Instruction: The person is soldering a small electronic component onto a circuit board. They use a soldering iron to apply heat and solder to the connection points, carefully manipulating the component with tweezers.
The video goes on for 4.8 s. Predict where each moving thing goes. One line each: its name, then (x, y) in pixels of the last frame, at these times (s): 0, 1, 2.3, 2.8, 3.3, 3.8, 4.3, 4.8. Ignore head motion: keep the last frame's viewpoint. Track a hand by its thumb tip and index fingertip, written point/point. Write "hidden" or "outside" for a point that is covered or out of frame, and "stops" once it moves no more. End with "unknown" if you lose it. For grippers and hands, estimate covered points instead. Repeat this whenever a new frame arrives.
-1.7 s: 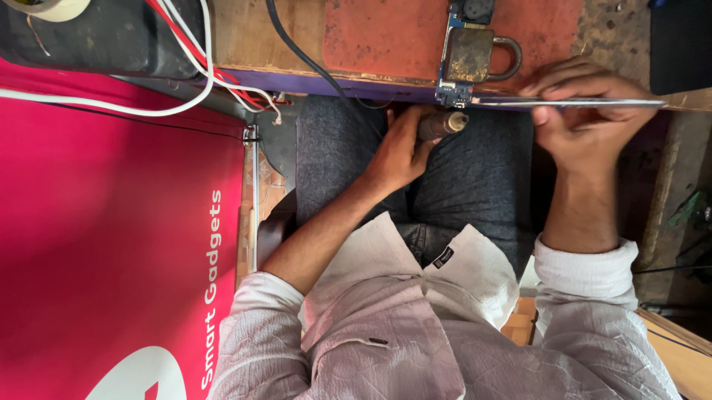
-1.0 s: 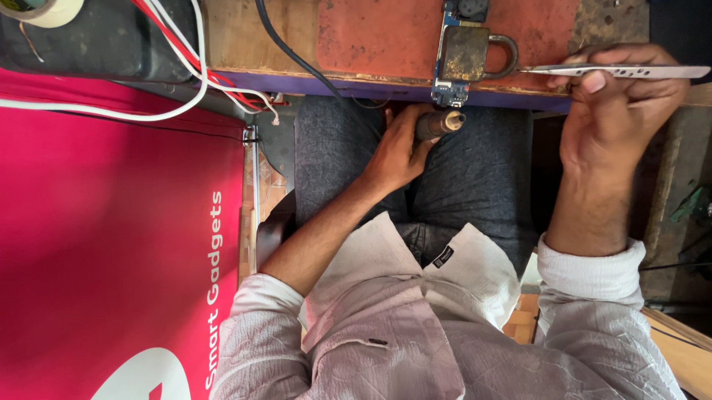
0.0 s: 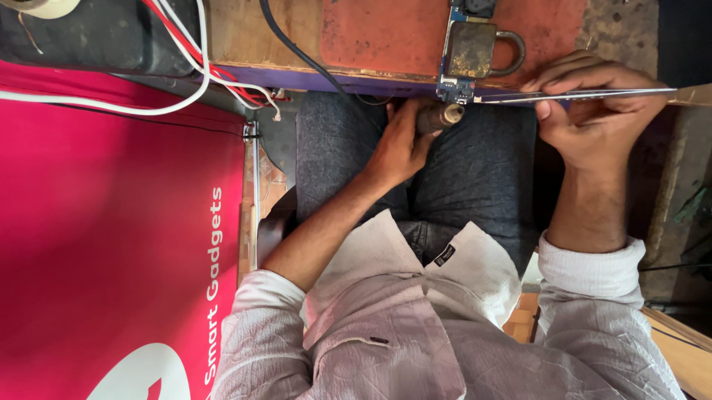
metal tweezers: (578, 96) (558, 104) stops
right hand: (537, 95)/(554, 84) (510, 103)/(530, 91) stops

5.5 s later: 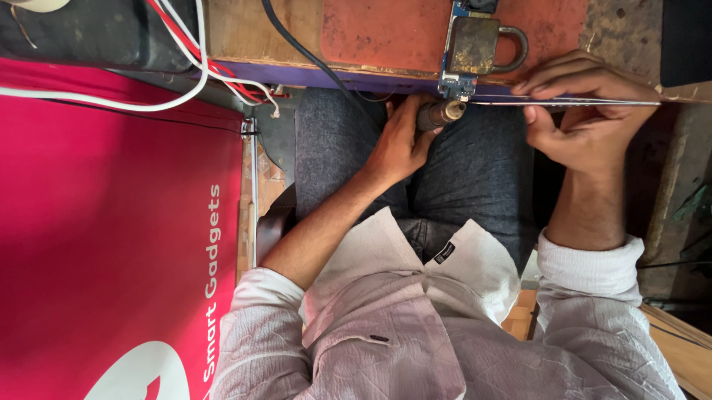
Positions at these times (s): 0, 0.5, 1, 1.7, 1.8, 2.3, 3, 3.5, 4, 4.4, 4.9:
metal tweezers: (567, 101) (558, 103) (569, 100) (582, 74) (572, 76) (573, 79) (546, 85) (526, 93) (524, 92) (530, 90) (531, 91)
hot air soldering handpiece with black cord: (439, 114) (439, 114) (438, 115) (429, 112) (425, 110) (426, 113) (417, 108) (413, 106) (417, 107) (421, 104) (422, 103)
left hand: (438, 128)/(435, 100) (438, 129)/(433, 100) (440, 128)/(433, 101) (450, 125)/(435, 98) (444, 127)/(430, 100) (445, 129)/(434, 104) (434, 121)/(418, 85) (415, 118)/(411, 91) (418, 118)/(413, 92) (421, 116)/(416, 89) (424, 116)/(417, 90)
right hand: (520, 100)/(542, 87) (513, 99)/(532, 92) (524, 101)/(542, 89) (551, 90)/(563, 73) (543, 93)/(557, 75) (543, 98)/(555, 82) (520, 97)/(531, 79) (489, 90)/(506, 76) (482, 93)/(500, 76) (489, 91)/(506, 76) (490, 91)/(505, 74)

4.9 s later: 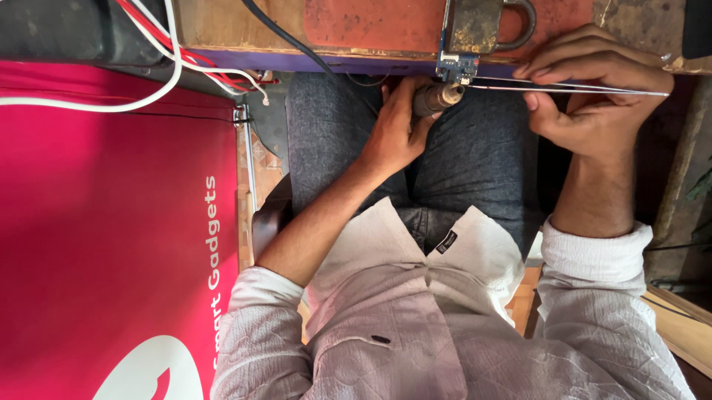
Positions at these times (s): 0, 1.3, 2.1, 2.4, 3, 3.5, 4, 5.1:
right hand: (519, 88)/(538, 69) (517, 89)/(538, 70) (517, 84)/(539, 71) (517, 86)/(538, 70) (519, 88)/(541, 73) (530, 82)/(554, 69) (521, 87)/(541, 71) (516, 89)/(537, 72)

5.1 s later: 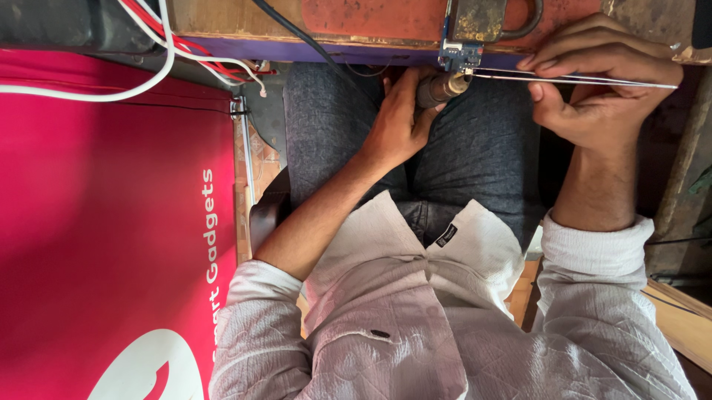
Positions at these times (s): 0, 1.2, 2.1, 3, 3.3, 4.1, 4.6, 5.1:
metal tweezers: (574, 79) (582, 79) outside outside outside outside outside outside
hot air soldering handpiece with black cord: (443, 89) (444, 90) (440, 139) hidden hidden hidden hidden hidden
left hand: (442, 107)/(438, 76) (441, 109)/(438, 77) (450, 163)/(434, 119) unknown
right hand: (522, 81)/(543, 64) (529, 76)/(553, 65) outside outside outside outside outside outside

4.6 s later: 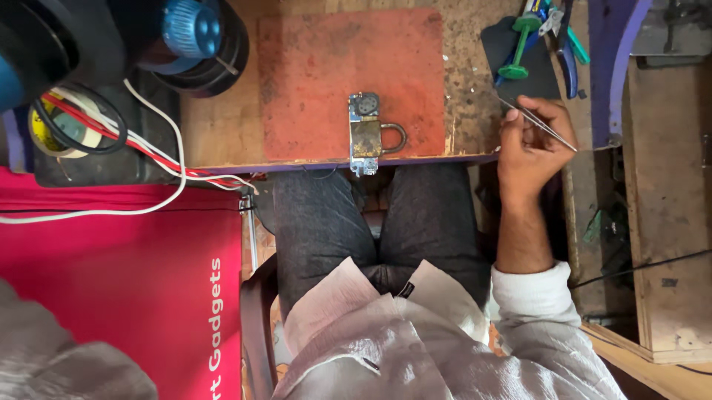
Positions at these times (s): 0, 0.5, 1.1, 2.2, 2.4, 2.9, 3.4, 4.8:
metal tweezers: (537, 124) (516, 122) (523, 126) (538, 131) (525, 136) (514, 134) (510, 132) (497, 134)
tiny metal connector component: hidden hidden hidden (497, 117) (469, 121) (460, 114) (463, 114) hidden
left hand: (145, 35)/(119, 37) (347, 258)/(333, 248) (376, 231)/(363, 230) (374, 227)/(362, 226) (373, 227)/(361, 225) (370, 227)/(368, 217) (370, 230)/(361, 223) (371, 230)/(358, 224)
right hand: (513, 108)/(524, 102) (502, 112)/(511, 109) (510, 116)/(515, 115) (553, 134)/(547, 149) (524, 134)/(524, 146) (505, 125)/(510, 131) (505, 129)/(507, 131) (484, 132)/(488, 122)

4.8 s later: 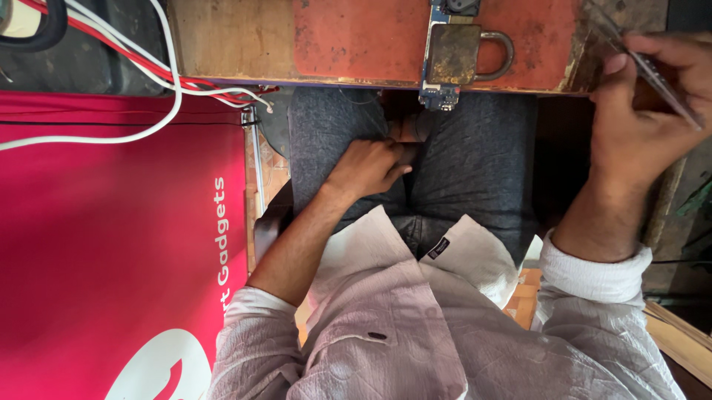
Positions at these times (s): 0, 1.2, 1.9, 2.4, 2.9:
metal tweezers: (645, 67) outside (632, 36) (627, 17) outside
right hand: (622, 61)/(637, 45) (694, 26)/(710, 26) (611, 48)/(618, 22) unknown

